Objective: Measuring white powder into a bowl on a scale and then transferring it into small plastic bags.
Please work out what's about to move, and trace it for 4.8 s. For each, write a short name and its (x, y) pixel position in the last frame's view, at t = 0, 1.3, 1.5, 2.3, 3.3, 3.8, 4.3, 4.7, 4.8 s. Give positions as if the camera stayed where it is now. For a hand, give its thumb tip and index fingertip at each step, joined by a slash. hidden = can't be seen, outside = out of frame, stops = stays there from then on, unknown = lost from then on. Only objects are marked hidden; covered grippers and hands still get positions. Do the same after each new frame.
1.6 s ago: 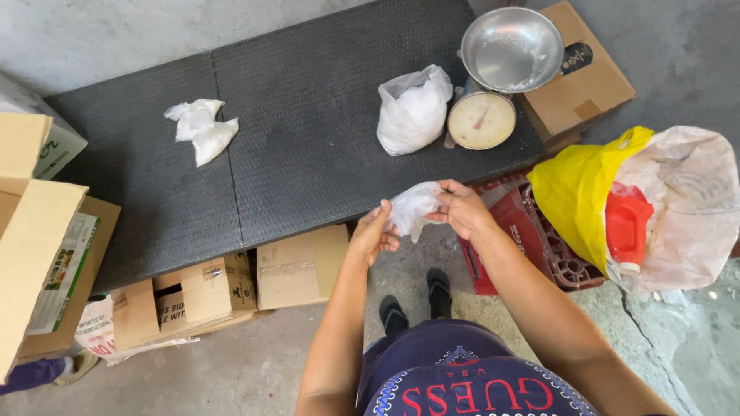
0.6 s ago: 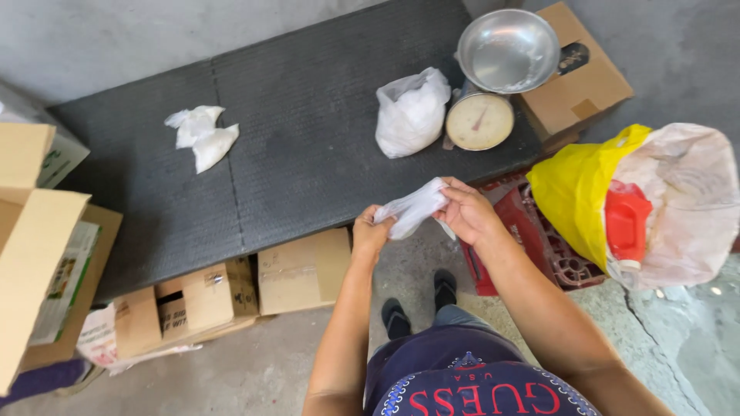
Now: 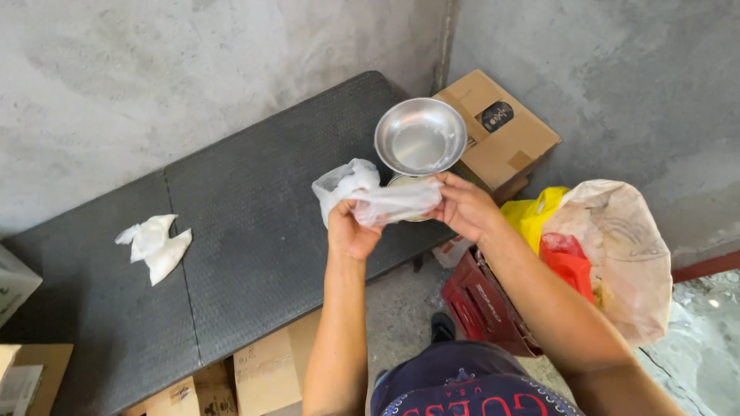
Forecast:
small clear plastic bag: (397, 202) (415, 125) (418, 133) (423, 144) stops
red plastic scoop: (567, 263) (567, 263) (567, 263) (567, 263) (556, 269) (561, 269) (536, 312) (563, 293) (564, 279)
left hand: (354, 200)/(363, 190) (382, 121)/(392, 92) (383, 133)/(396, 111) (404, 156)/(408, 127) (529, 254)/(529, 227) (538, 263)/(523, 222) (520, 249)/(514, 222) (529, 252)/(519, 223) (532, 251)/(521, 224)
right hand: (440, 183)/(427, 178) (438, 130)/(427, 119) (442, 127)/(439, 103) (447, 154)/(434, 127) (568, 304)/(577, 287) (598, 288)/(609, 265) (573, 316)/(581, 289) (595, 296)/(611, 285) (591, 293)/(607, 289)

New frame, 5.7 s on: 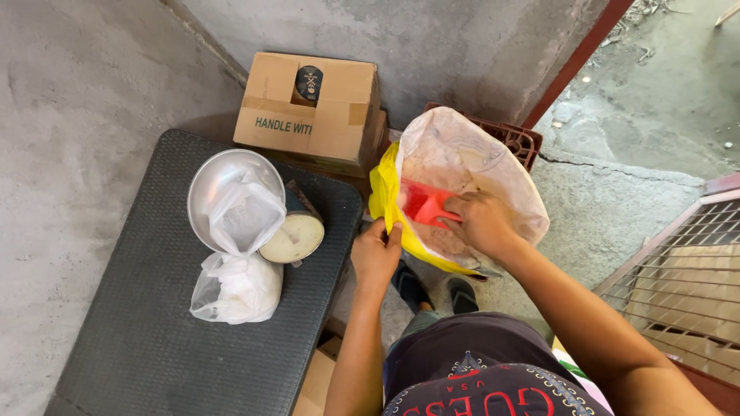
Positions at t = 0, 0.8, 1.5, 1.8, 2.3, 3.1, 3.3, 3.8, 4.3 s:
small clear plastic bag: (246, 216) (246, 216) (246, 216) (246, 216) (246, 216) (238, 214) (226, 219) (240, 214) (240, 214)
red plastic scoop: (429, 205) (436, 199) (434, 201) (463, 208) (326, 230) (206, 219) (209, 222) (424, 208) (484, 227)
left hand: (399, 224)/(395, 228) (394, 217)/(388, 221) (401, 223)/(390, 230) (351, 252)/(342, 253) (245, 257)/(222, 242) (214, 251)/(191, 226) (207, 257)/(174, 236) (327, 249)/(313, 236) (416, 241)/(380, 218)
right hand: (440, 224)/(445, 207) (447, 214)/(453, 203) (445, 214)/(453, 204) (484, 220)/(495, 206) (351, 236)/(362, 216) (214, 215)/(213, 211) (217, 227)/(211, 206) (451, 215)/(460, 209) (503, 241)/(508, 227)

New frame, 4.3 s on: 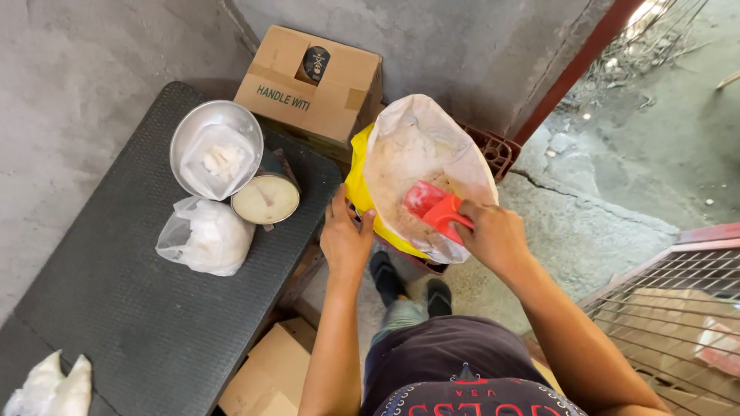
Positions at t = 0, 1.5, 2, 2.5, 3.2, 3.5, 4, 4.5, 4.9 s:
small clear plastic bag: (220, 159) (220, 159) (220, 159) (220, 159) (220, 159) (220, 159) (220, 159) (199, 171) (204, 168)
red plastic scoop: (437, 209) (436, 193) (425, 187) (408, 171) (425, 180) (412, 186) (270, 183) (197, 162) (226, 161)
left hand: (373, 213)/(342, 185) (367, 211)/(348, 185) (367, 212)/(348, 186) (366, 215)/(347, 187) (365, 208)/(341, 183) (351, 211)/(327, 189) (223, 212)/(192, 194) (198, 202)/(184, 183) (174, 198)/(151, 179)
right hand: (453, 225)/(461, 213) (446, 202)/(452, 194) (438, 200)/(444, 193) (414, 185)/(423, 180) (443, 193)/(454, 182) (437, 199)/(444, 189) (292, 187)/(305, 171) (207, 164)/(212, 160) (238, 163)/(250, 154)

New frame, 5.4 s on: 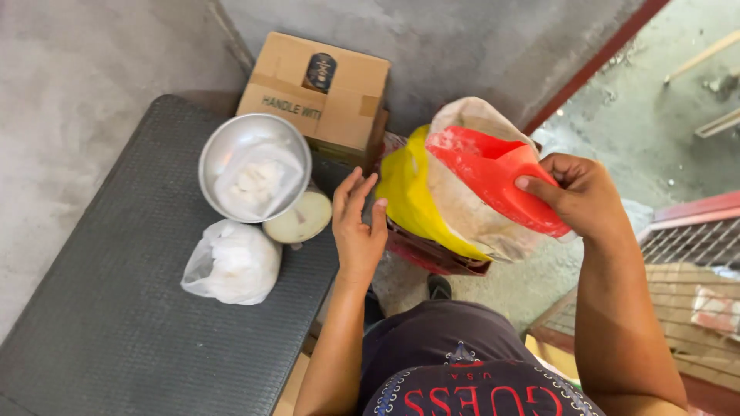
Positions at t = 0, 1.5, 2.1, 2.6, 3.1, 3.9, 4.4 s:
red plastic scoop: (495, 176) (456, 192) (499, 191) (494, 183) (282, 186) (271, 196) (455, 204)
left hand: (381, 200)/(375, 178) (431, 198)/(422, 180) (440, 204)/(431, 182) (312, 211)/(291, 193) (225, 199)/(228, 177) (212, 228)/(173, 208) (383, 244)/(358, 219)
right hand: (523, 181)/(533, 191) (471, 204)/(476, 197) (525, 202)/(529, 194) (525, 188)/(529, 171) (302, 187)/(311, 171) (290, 204)/(304, 197) (481, 219)/(489, 217)

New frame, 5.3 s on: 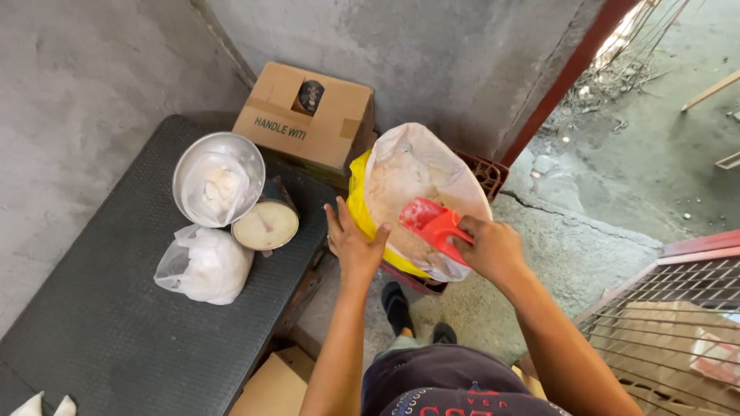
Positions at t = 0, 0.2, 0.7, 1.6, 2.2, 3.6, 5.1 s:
red plastic scoop: (437, 228) (420, 217) (395, 194) (423, 229) (415, 246) (442, 227) (425, 228)
left hand: (390, 227)/(336, 199) (382, 220)/(332, 197) (364, 221)/(358, 230) (370, 220)/(363, 230) (379, 224)/(375, 226) (367, 222)/(359, 231) (374, 250)/(358, 224)
right hand: (451, 240)/(462, 232) (433, 229)/(439, 219) (405, 203)/(413, 195) (439, 230)/(446, 223) (409, 234)/(418, 239) (453, 236)/(459, 230) (445, 243)/(452, 237)

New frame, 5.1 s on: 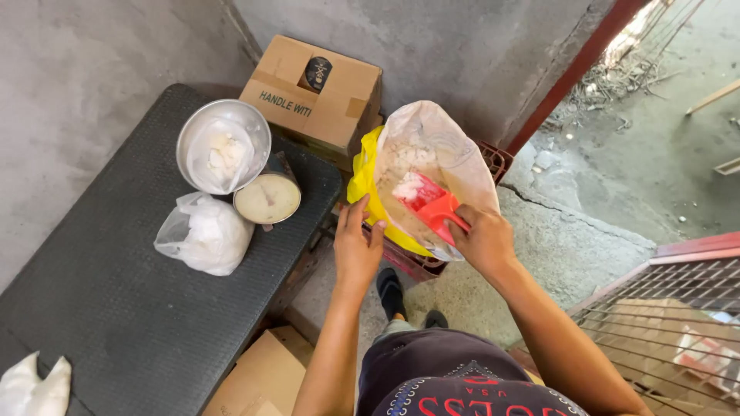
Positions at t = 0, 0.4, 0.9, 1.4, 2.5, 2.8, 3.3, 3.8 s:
red plastic scoop: (431, 206) (446, 223) (365, 209) (206, 155) (373, 171) (462, 188) (446, 184) (430, 177)
left hand: (381, 223)/(367, 196) (402, 251)/(384, 223) (301, 238)/(275, 218) (212, 184)/(191, 164) (279, 183)/(263, 161) (374, 197)/(360, 173) (363, 202)/(347, 180) (368, 194)/(350, 169)
right hand: (450, 221)/(457, 216) (471, 239)/(478, 229) (394, 220)/(400, 208) (221, 159)/(223, 143) (396, 187)/(403, 188) (485, 201)/(491, 204) (464, 201)/(473, 198) (437, 186)/(446, 182)

